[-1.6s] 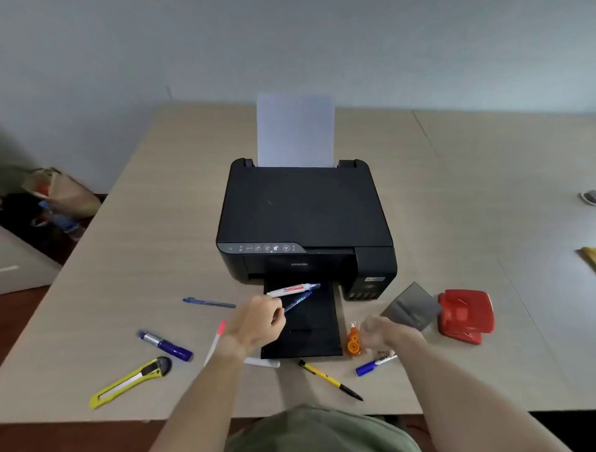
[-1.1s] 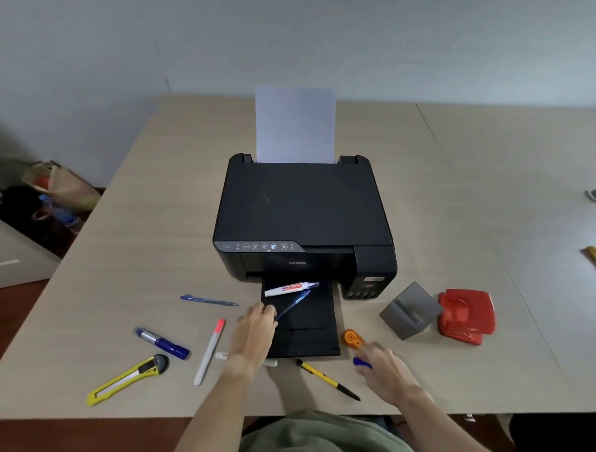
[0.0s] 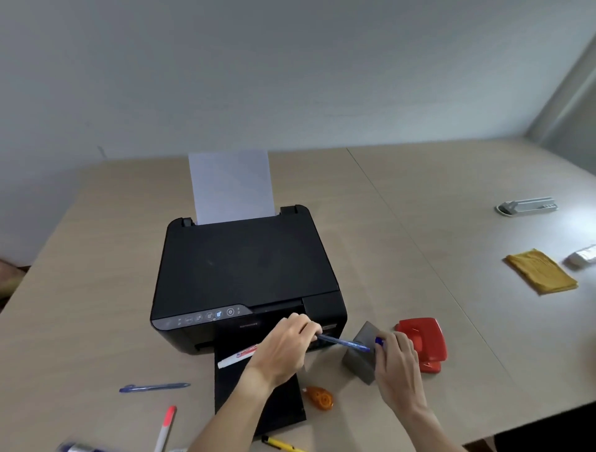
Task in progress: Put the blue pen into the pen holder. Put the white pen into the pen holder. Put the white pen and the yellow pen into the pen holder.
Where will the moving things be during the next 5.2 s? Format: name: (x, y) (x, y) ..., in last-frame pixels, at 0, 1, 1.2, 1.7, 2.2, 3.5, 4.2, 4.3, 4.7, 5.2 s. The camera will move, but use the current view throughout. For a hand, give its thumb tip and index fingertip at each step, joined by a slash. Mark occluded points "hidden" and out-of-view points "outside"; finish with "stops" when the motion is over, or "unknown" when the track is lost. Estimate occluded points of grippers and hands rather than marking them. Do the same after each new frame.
thin blue ballpoint pen: (341, 342) (363, 337) (363, 337) (363, 337) hidden hidden hidden hidden hidden hidden
white marker with blue cap: (380, 342) (366, 333) stops
orange correction tape: (319, 398) (319, 398) (318, 394) (351, 380) (375, 346) (380, 359) stops
white correction pen with red label: (239, 356) (239, 356) (252, 349) (252, 350) (292, 367) (360, 343) stops
yellow and black pen: (284, 445) (284, 445) (284, 445) (284, 445) (284, 445) (284, 445) (303, 440) (318, 433) (332, 407) (343, 399)
white pen with pale green cap: (200, 449) (200, 449) (200, 449) (200, 449) (200, 449) (200, 449) (200, 449) (189, 449) outside outside
left hand: (310, 336)/(316, 336) (279, 370)/(292, 368) (238, 380)/(248, 373) (238, 387)/(234, 366) (280, 365)/(283, 369) (331, 337)/(331, 344) (182, 437)/(183, 425) outside/(182, 441) outside outside
right hand: (380, 350)/(376, 346) (325, 403)/(331, 388) (310, 401)/(313, 380) (353, 386)/(344, 375) (371, 347)/(368, 340) (373, 432)/(377, 440) outside (338, 444)/(343, 444) (354, 414)/(353, 416) (373, 401)/(374, 410)

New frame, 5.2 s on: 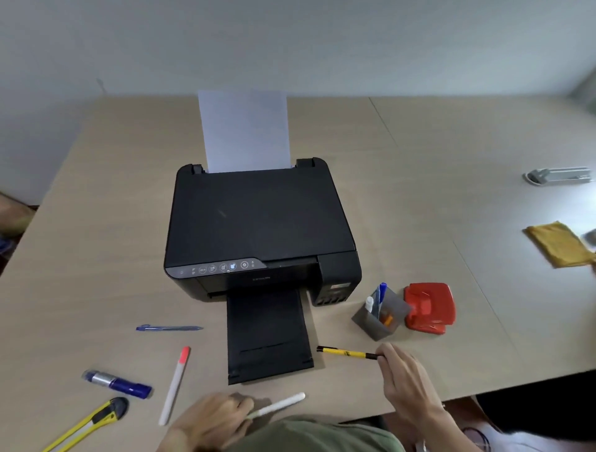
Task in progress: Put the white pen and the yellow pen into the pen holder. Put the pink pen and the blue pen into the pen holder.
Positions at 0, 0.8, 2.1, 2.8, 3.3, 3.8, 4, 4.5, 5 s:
yellow and black pen: (352, 353) (408, 307) (394, 307) stops
white pen with pale green cap: (274, 407) (366, 295) (377, 297) stops
white pen with pink cap: (175, 385) (175, 385) hidden (155, 394) (147, 392) (191, 362) (250, 349) (375, 316) (396, 326)
thin blue ballpoint pen: (170, 328) (170, 328) (170, 328) (163, 326) (162, 324) (233, 305) (287, 296) (403, 291) (402, 308)
left hand: (252, 415)/(245, 407) (353, 280)/(349, 282) (206, 341)/(206, 344) (153, 407)/(143, 404) (132, 409)/(134, 399) (199, 319)/(201, 322) (263, 294)/(267, 298) (382, 272)/(383, 273) (397, 295)/(396, 297)
right hand: (380, 357)/(380, 365) (444, 309)/(437, 310) (335, 327)/(337, 330) (173, 331)/(170, 330) (185, 330)/(173, 325) (257, 318)/(243, 313) (308, 305)/(301, 304) (441, 292)/(430, 290) (433, 300)/(425, 296)

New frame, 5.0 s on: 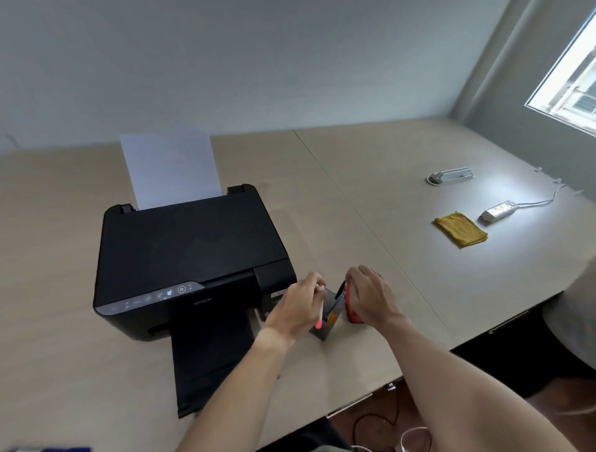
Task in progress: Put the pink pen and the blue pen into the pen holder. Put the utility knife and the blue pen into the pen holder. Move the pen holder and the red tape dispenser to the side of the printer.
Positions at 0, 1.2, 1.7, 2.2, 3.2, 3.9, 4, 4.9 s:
white pen with pink cap: (320, 310) hidden hidden hidden hidden hidden hidden (256, 152)
thick blue and silver pen: (56, 449) (56, 449) outside (129, 376) (336, 296) stops
yellow utility knife: outside outside outside (88, 414) (298, 270) (328, 293) (335, 284) (335, 284)
gray square pen holder: (326, 319) (326, 319) (326, 319) (326, 319) (326, 319) (324, 320) (323, 322) (320, 294)
red hole punch (tape dispenser): (352, 308) (352, 308) (352, 308) (352, 308) (352, 308) (352, 308) (364, 292) (366, 300)
left hand: (322, 287)/(323, 289) (54, 433)/(52, 439) outside (66, 439)/(70, 425) (296, 266)/(289, 271) (322, 290)/(324, 290) (323, 294)/(322, 292) (323, 298)/(324, 304)
right hand: (356, 286)/(350, 285) (119, 373)/(129, 378) outside/(68, 439) (145, 357)/(145, 363) (350, 280)/(349, 283) (356, 322)/(356, 297) (358, 323)/(358, 298) (384, 325)/(373, 300)

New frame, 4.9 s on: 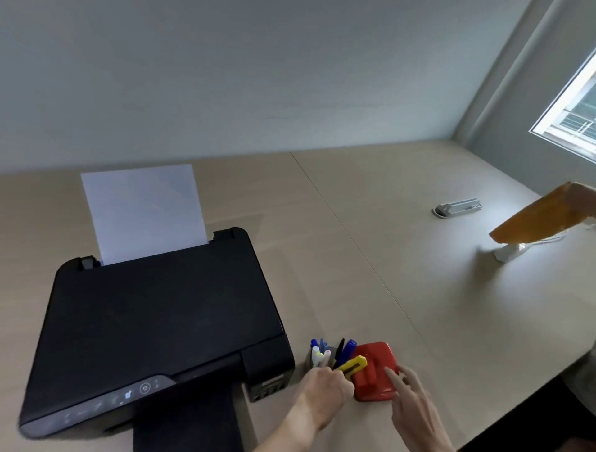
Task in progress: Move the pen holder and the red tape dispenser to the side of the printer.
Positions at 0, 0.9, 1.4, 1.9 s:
gray square pen holder: (321, 365) (281, 287) (272, 269) (272, 267)
red hole punch (tape dispenser): (375, 371) (329, 300) (311, 275) (311, 268)
left hand: (327, 383)/(327, 390) (286, 282)/(294, 282) (284, 260)/(287, 262) (283, 258)/(285, 261)
right hand: (398, 409)/(385, 376) (336, 317)/(329, 301) (306, 274)/(306, 268) (303, 274)/(299, 263)

